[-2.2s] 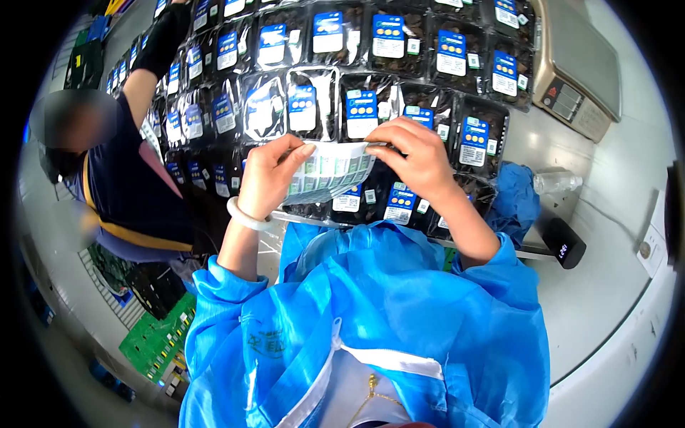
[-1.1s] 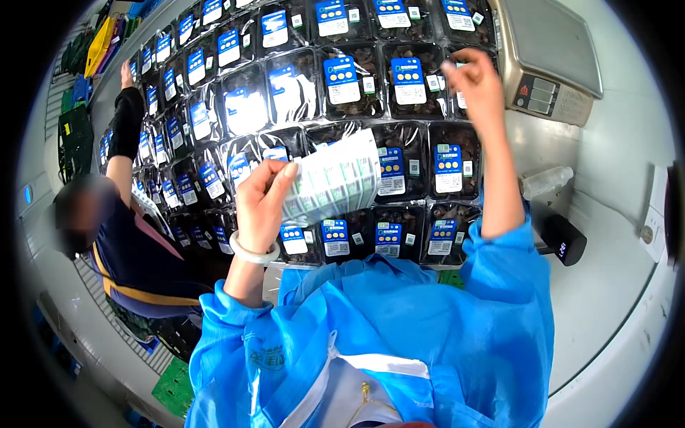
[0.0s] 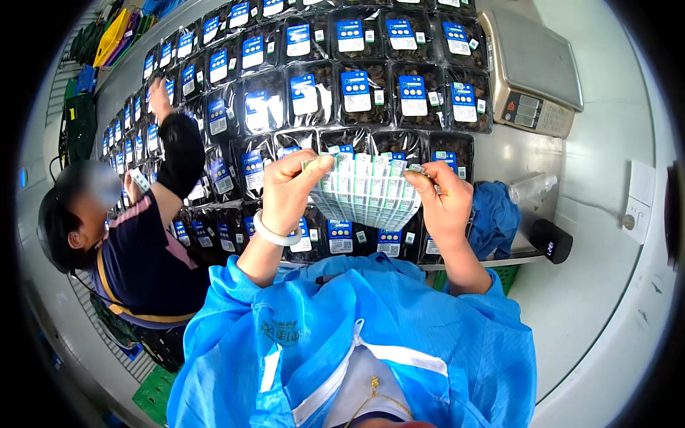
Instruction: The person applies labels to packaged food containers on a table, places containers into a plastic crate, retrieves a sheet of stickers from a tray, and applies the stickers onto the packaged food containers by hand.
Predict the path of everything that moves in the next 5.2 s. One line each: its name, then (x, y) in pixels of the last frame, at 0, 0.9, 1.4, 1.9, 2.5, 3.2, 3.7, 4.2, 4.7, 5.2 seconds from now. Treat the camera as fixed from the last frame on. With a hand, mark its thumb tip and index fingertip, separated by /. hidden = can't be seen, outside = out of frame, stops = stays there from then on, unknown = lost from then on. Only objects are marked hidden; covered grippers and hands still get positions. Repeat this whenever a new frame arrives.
sheet of small green and white stickers: (366, 189) (359, 169) (355, 170) (353, 183) (334, 165) (344, 153) (340, 147) (337, 141) (322, 116) (313, 99)
left hand: (328, 165)/(325, 174) (319, 148)/(322, 139) (312, 145)/(312, 146) (322, 140)/(318, 137) (317, 122)/(315, 126) (337, 121)/(335, 124) (335, 120)/(332, 123) (331, 116)/(329, 119) (307, 99)/(308, 103) (306, 88)/(307, 90)
right hand: (403, 174)/(417, 176) (402, 180)/(416, 181) (398, 182)/(413, 184) (362, 162)/(376, 145) (453, 21)/(457, 26) outside outside outside outside (300, 70)/(310, 63)

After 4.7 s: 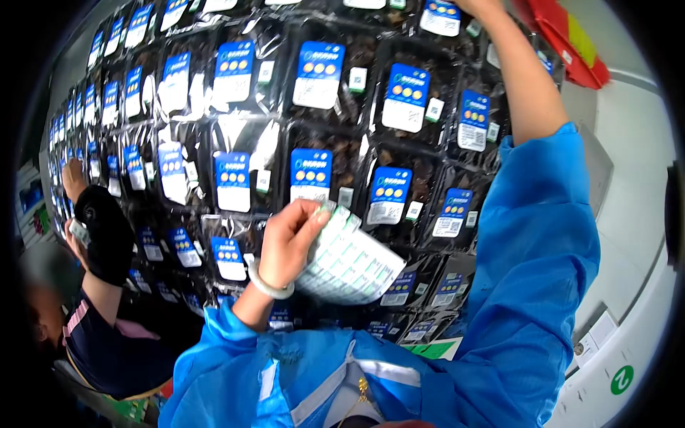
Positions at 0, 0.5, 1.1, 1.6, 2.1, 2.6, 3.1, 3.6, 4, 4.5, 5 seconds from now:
sheet of small green and white stickers: (345, 259) (348, 272) (345, 275) (341, 274) (332, 274) (320, 272) (319, 274) (309, 309) (295, 361) (276, 376) (275, 382)
left hand: (324, 218)/(323, 220) (333, 230)/(333, 227) (332, 247)/(323, 247) (335, 246)/(327, 244) (332, 250)/(324, 245) (321, 246)/(313, 241) (312, 248)/(306, 243) (266, 286)/(253, 299) (259, 347)/(254, 341) (233, 368)/(236, 364) (247, 365)/(246, 360)
right hand: outside (336, 219)/(352, 190) (482, 105)/(482, 102) (473, 91)/(489, 92) (402, 69)/(418, 50) (310, 43)/(324, 26) (285, 121)/(288, 101) (337, 298)/(350, 272) (331, 357)/(341, 337) (310, 363)/(321, 353) (273, 377)/(278, 369)

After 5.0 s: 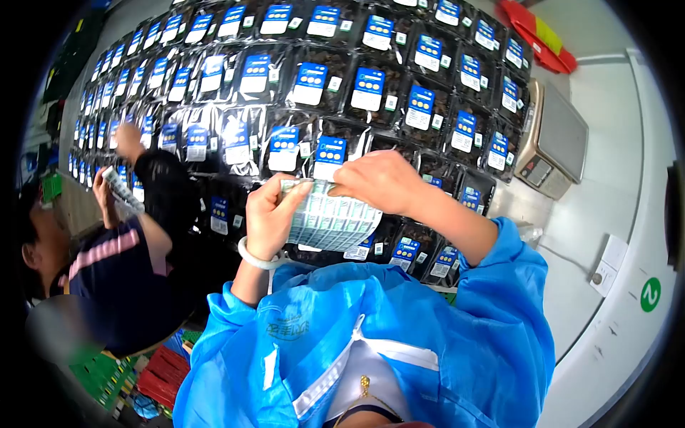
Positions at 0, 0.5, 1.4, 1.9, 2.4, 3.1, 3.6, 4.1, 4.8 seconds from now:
sheet of small green and white stickers: (332, 215) (341, 192) (351, 200) (357, 202) (340, 195) (316, 181) (315, 185) (356, 251) (321, 290)
left hand: (307, 188)/(304, 190) (323, 166)/(322, 173) (344, 177)/(338, 179) (353, 181)/(346, 182) (332, 176)/(327, 179) (306, 165)/(304, 168) (306, 166)/(306, 163) (337, 229)/(337, 220) (308, 285)/(296, 287)
right hand: (336, 195)/(345, 182) (440, 98)/(440, 99) (471, 113)/(475, 111) (457, 97)/(467, 96) (367, 69)/(372, 61) (309, 65)/(316, 52) (324, 182)/(332, 172) (329, 225)/(344, 210) (377, 170)/(378, 168)

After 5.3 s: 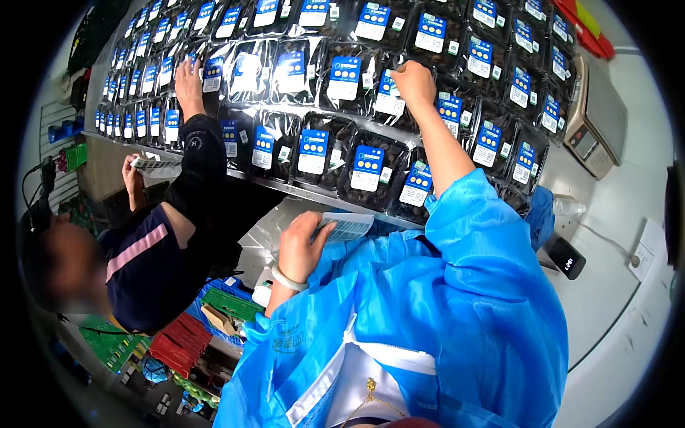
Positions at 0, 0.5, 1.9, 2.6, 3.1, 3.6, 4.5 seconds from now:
sheet of small green and white stickers: (342, 226) (321, 206) (296, 198) (295, 198) (293, 196) (289, 194) (279, 199)
left hand: (334, 227)/(321, 225) (313, 208)/(304, 200) (291, 202)/(283, 194) (289, 201)/(281, 194) (287, 198)/(279, 191) (282, 197)/(274, 190) (248, 180)/(246, 171)
right hand: (390, 75)/(400, 76) (382, 159)/(393, 145) (370, 146)/(373, 146) (372, 143)/(374, 146) (363, 142)/(365, 144) (312, 136)/(316, 136) (307, 170)/(315, 168)

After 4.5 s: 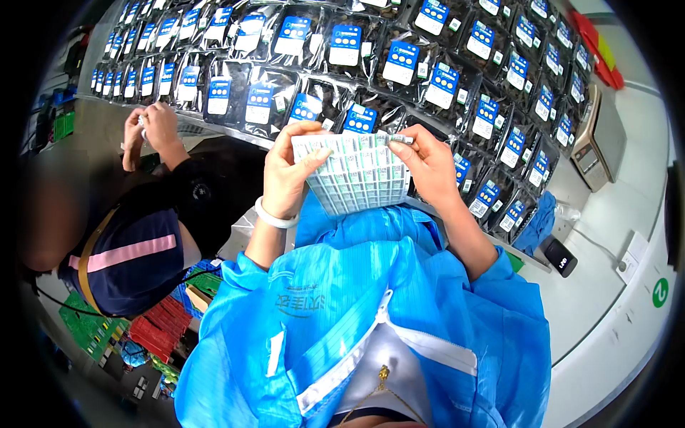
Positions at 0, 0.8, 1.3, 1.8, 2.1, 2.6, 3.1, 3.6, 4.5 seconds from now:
sheet of small green and white stickers: (356, 171) (377, 195) (335, 145) (338, 122) (345, 102) (370, 42) (366, 33) stops
left hand: (325, 146)/(321, 136) (357, 160)/(354, 154) (322, 102)/(320, 111) (333, 90)/(327, 98) (340, 69)/(332, 78) (365, 16)/(363, 24) (353, 13)/(352, 20) stops
right hand: (390, 145)/(395, 145) (392, 170)/(395, 151) (420, 45)/(421, 48) (402, 50)/(418, 53) (444, 21)/(449, 23) outside outside outside outside

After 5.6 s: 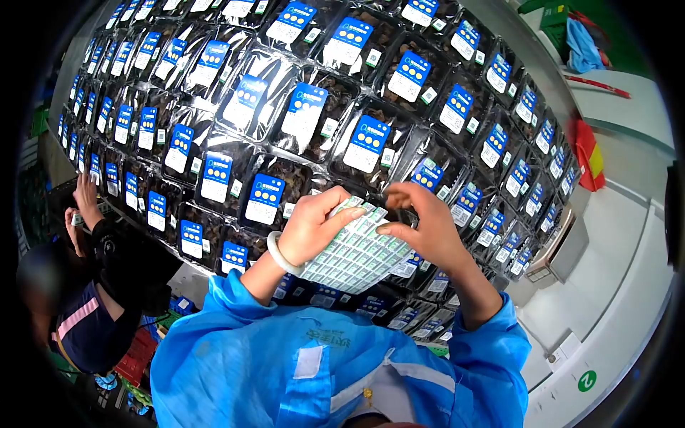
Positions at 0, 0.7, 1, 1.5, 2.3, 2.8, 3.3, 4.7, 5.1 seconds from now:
sheet of small green and white stickers: (353, 246) (340, 222) (329, 206) (324, 200) (318, 194) (309, 186) (305, 286) (193, 300) (164, 254)
left hand: (358, 214)/(349, 214) (337, 211)/(338, 203) (324, 195)/(327, 190) (316, 191)/(319, 186) (309, 189)/(313, 180) (293, 173)/(298, 162) (280, 263)/(273, 239) (170, 269)/(171, 269) (150, 225)/(152, 223)
right hand: (378, 231)/(392, 193) (478, 98)/(475, 101) (458, 89)/(462, 96) (413, 55)/(427, 49) outside (333, 95)/(346, 70) (336, 274)/(342, 264) (313, 230)/(325, 216) (374, 120)/(380, 125)

